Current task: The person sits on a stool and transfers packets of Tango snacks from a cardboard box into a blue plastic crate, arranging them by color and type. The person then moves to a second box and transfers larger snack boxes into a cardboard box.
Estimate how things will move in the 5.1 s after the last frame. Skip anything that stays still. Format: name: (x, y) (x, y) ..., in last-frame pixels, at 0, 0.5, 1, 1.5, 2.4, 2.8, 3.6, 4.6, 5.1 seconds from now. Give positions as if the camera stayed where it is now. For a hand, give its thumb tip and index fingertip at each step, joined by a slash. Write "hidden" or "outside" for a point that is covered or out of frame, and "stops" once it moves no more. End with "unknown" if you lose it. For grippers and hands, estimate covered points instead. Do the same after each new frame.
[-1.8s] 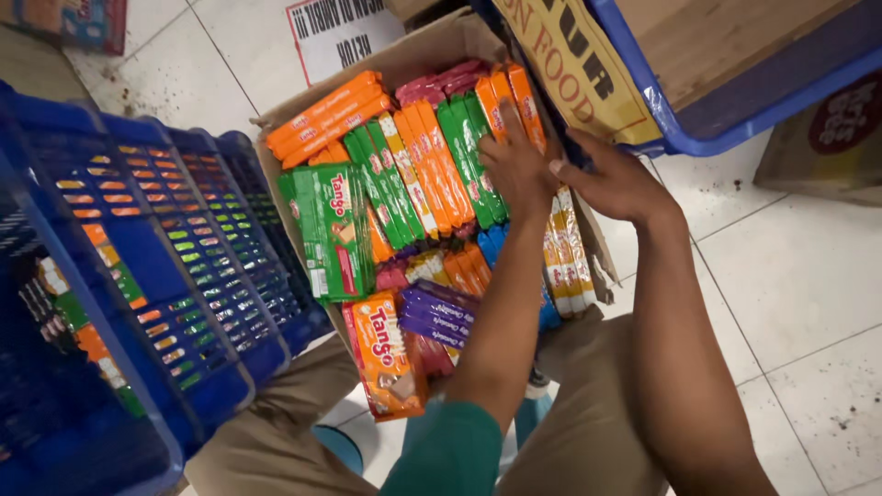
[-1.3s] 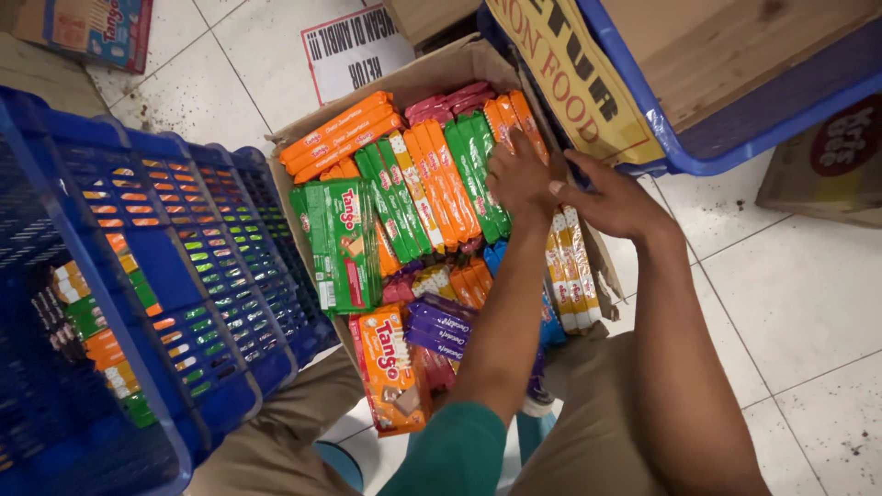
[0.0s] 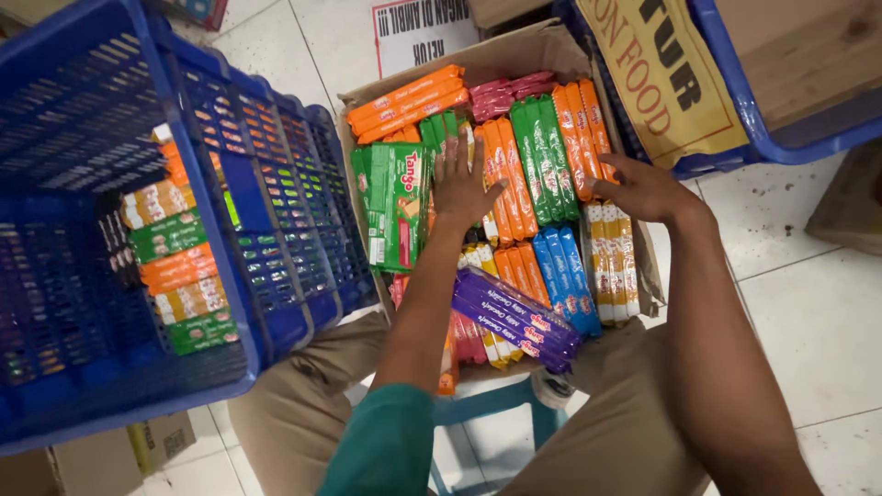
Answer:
green Tango wafer bundle: (395, 205) (395, 205) (395, 205) (397, 187) (578, 172) (580, 127) (608, 212) (634, 260) (634, 260)
purple Tango wafer bundle: (515, 318) (515, 318) (515, 318) (515, 318) (515, 318) (515, 318) (515, 318) (524, 276) (572, 263)
orange Tango wafer bundle: (446, 361) (446, 361) (446, 361) (446, 361) (421, 324) (427, 323) (425, 325) (428, 319) (426, 318)
left hand: (510, 182)/(481, 141) (508, 229)/(488, 178) (492, 228)/(478, 208) (426, 237)/(367, 194) (438, 324)/(399, 273) (454, 343)/(411, 285) (456, 347)/(410, 289) (460, 355)/(410, 302) (459, 354)/(410, 302)
right hand: (591, 188)/(598, 162) (526, 189)/(539, 150) (523, 223)/(541, 188) (511, 279)/(512, 246) (556, 197)/(627, 142) (567, 162)/(594, 96) (594, 259)/(625, 196) (521, 328)/(521, 281) (549, 320)/(567, 276)

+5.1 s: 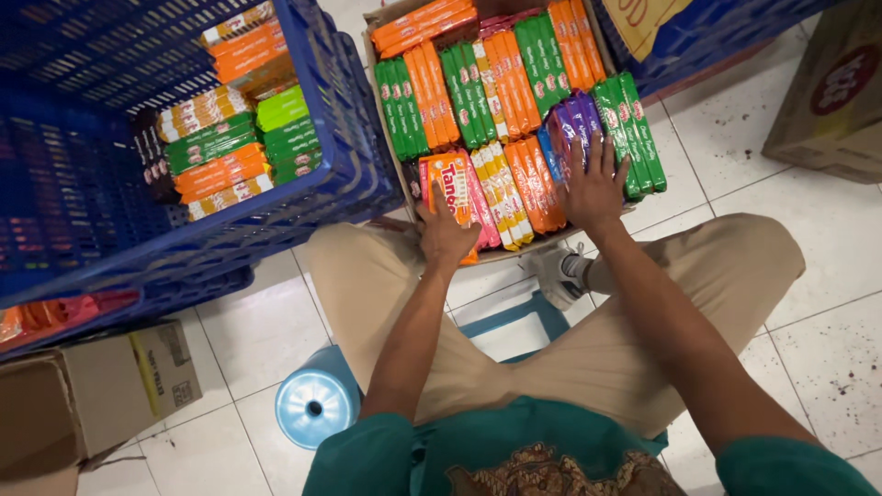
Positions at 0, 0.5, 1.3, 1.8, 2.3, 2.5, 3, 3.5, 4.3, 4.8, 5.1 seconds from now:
orange Tango wafer bundle: (451, 201) (530, 168) (554, 175) (554, 167) stops
orange Tango wafer bundle: (249, 52) (249, 52) (249, 52) (249, 52) (249, 52) (272, 33) (272, 47) outside (507, 168) (511, 174) (516, 177)
left hand: (481, 231)/(435, 187) (547, 218)/(503, 152) (463, 252)/(446, 223) (306, 210)/(309, 203) (254, 97)/(244, 52) (288, 71)/(277, 16) (290, 83)/(267, 34) (185, 91)/(94, 10) (460, 278)/(443, 223) (464, 264)/(449, 216) (421, 241)/(421, 238)
right hand: (562, 184)/(577, 138) (514, 186)/(559, 109) (537, 184)/(541, 146) (358, 172)/(333, 151) (281, 166)/(297, 166) (268, 150)/(274, 148) (267, 162)/(283, 151) (262, 170)/(298, 31) (484, 195)/(500, 148) (485, 204)/(505, 163) (321, 162)/(330, 156)

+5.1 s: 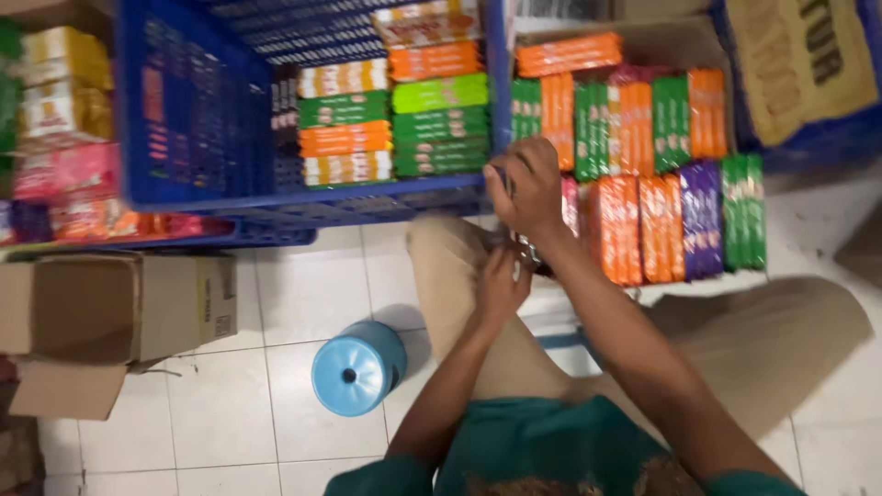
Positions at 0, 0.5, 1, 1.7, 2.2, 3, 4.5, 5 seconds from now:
yellow and white Tango wafer packet: (427, 22) (427, 22) (433, 22) outside (556, 183) (591, 212) stops
left hand: (528, 263)/(530, 259) (407, 88)/(414, 64) (425, 26)/(429, 21) (376, 10)/outside (524, 226)/(503, 185) (518, 282)/(510, 276) (368, 53)/(381, 51) (388, 65)/(390, 60)
right hand: (484, 174)/(491, 170) (454, 173)/(467, 172) (442, 157)/(458, 157) (446, 158)/(448, 130) (528, 228)/(633, 151) (586, 251)/(583, 215) (444, 168)/(456, 160) (465, 192)/(464, 169)

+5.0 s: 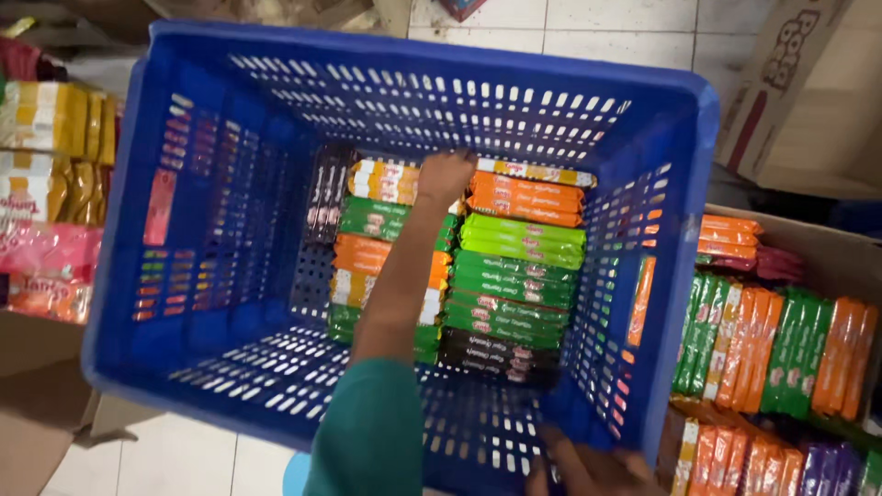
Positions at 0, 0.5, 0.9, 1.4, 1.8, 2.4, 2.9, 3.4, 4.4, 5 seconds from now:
yellow and white Tango wafer packet: (532, 172) (528, 198) (571, 485) outside outside (673, 455) (675, 478) stops
left hand: (466, 170)/(470, 164) (503, 192)/(503, 195) (535, 442)/(573, 423) outside outside outside outside outside (536, 217)/(556, 177) (499, 235)/(521, 162)
right hand: (541, 468)/(545, 427) (536, 464)/(541, 434) outside/(640, 464) outside outside/(728, 494) (640, 490)/(669, 457) (640, 495)/(684, 467) (564, 457)/(567, 448) (528, 456)/(543, 424) (520, 439)/(546, 405)

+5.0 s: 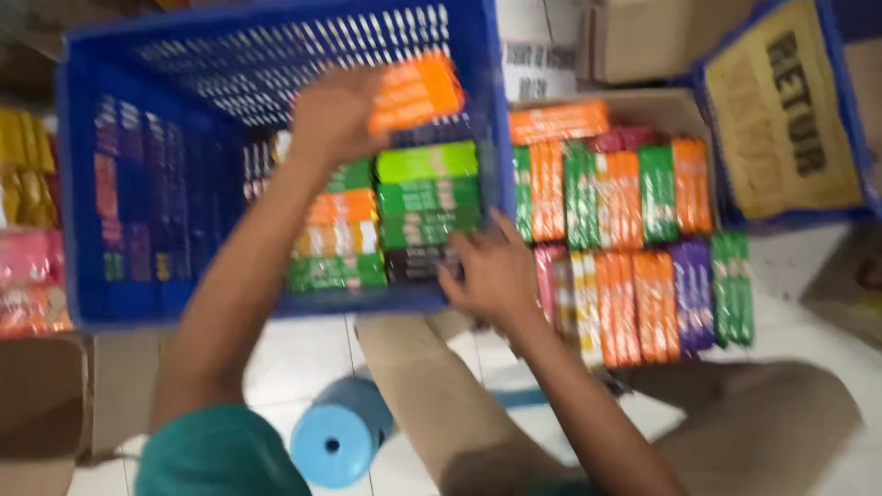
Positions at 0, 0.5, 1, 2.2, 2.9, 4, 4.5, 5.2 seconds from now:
orange Tango wafer bundle: (402, 94) (562, 318) (563, 343) (561, 301) (572, 309) stops
lime green Tango wafer bundle: (427, 163) (427, 163) (427, 163) (427, 163) (427, 163) (435, 164) (416, 118) (600, 348)
left hand: (389, 139)/(383, 75) (540, 402)/(497, 315) (515, 408)/(494, 378) (507, 395)/(485, 380) (425, 286)/(425, 271) (437, 187)/(455, 142) (397, 170)/(393, 100) (553, 342)/(551, 313)
right hand: (441, 273)/(454, 247) (549, 399)/(610, 288) (555, 360)/(600, 321) (535, 323)/(548, 290) (453, 279)/(469, 276) (450, 291)/(466, 295) (452, 281)/(468, 273) (599, 380)/(620, 325)

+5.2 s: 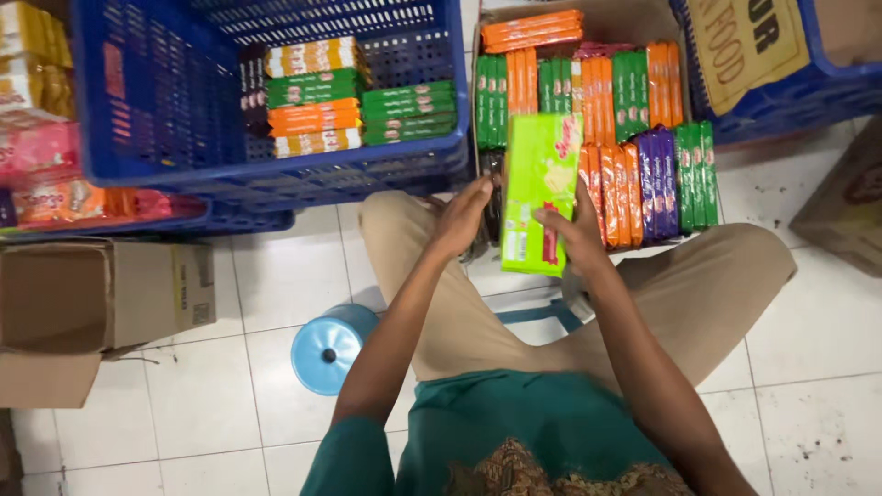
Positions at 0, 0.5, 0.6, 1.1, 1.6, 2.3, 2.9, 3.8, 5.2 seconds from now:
lime green Tango wafer bundle: (540, 190) (498, 196) (493, 182) (495, 175) (488, 174) (492, 185) (497, 193) (492, 191) (456, 182)
left hand: (494, 179)/(500, 167) (476, 200)/(474, 199) (476, 200)/(480, 210) (503, 205)/(502, 203) (498, 176)/(493, 176) (489, 204)/(488, 203) (515, 213)/(487, 192) (510, 224)/(495, 202) (388, 104)/(402, 87)
right hand: (537, 215)/(560, 172) (491, 205)/(525, 166) (484, 196)/(514, 155) (484, 214)/(500, 174) (476, 198)/(483, 160) (474, 209)/(484, 178) (517, 220)/(526, 186) (482, 229)/(482, 199) (416, 136)/(432, 138)

